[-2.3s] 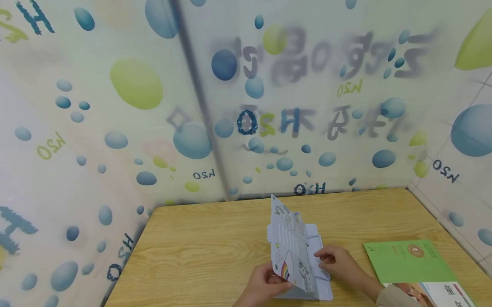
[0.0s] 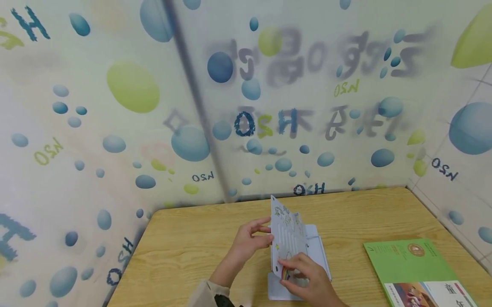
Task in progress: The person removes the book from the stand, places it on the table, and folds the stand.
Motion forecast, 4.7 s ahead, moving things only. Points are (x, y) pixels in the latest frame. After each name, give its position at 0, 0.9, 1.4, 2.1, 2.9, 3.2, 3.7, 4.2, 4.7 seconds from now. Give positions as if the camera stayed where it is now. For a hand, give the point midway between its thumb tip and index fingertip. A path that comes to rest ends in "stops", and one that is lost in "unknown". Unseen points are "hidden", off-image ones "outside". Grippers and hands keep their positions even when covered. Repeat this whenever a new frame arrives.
pale blue folding book stand with unicorn print: (296, 249) (298, 252) (301, 254) stops
left hand: (268, 227) (288, 221) (296, 219) (303, 218) (279, 241) (279, 264) (283, 267) (286, 270) (286, 271)
right hand: (277, 272) (295, 268) (304, 268) (314, 268) stops

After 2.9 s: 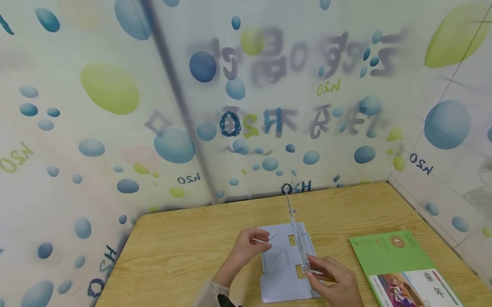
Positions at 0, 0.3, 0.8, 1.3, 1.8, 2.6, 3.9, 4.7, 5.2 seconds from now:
pale blue folding book stand with unicorn print: (293, 255) (292, 256) (292, 255) (292, 255) (292, 255) (292, 255) (289, 254) (281, 251) (278, 254)
left hand: (268, 241) (268, 264) (272, 266) (276, 269) (275, 270) (276, 237) (278, 214) (251, 227) (239, 236)
right hand: (302, 266) (303, 266) (302, 266) (302, 266) (302, 265) (302, 265) (289, 268) (264, 279) (254, 287)

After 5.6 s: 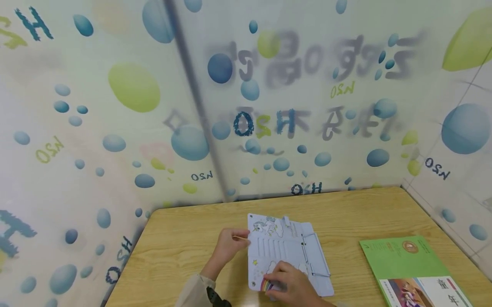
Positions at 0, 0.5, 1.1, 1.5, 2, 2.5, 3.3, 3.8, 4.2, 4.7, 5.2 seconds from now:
left hand: (246, 238) (243, 246) (242, 252) (244, 253) (245, 254) (250, 245) (278, 226) (279, 227) (279, 226) (294, 229) (301, 243)
right hand: (261, 286) (257, 290) (255, 293) (255, 294) (256, 293) (266, 284) (286, 286) (286, 286) (287, 285) (299, 271) (304, 270)

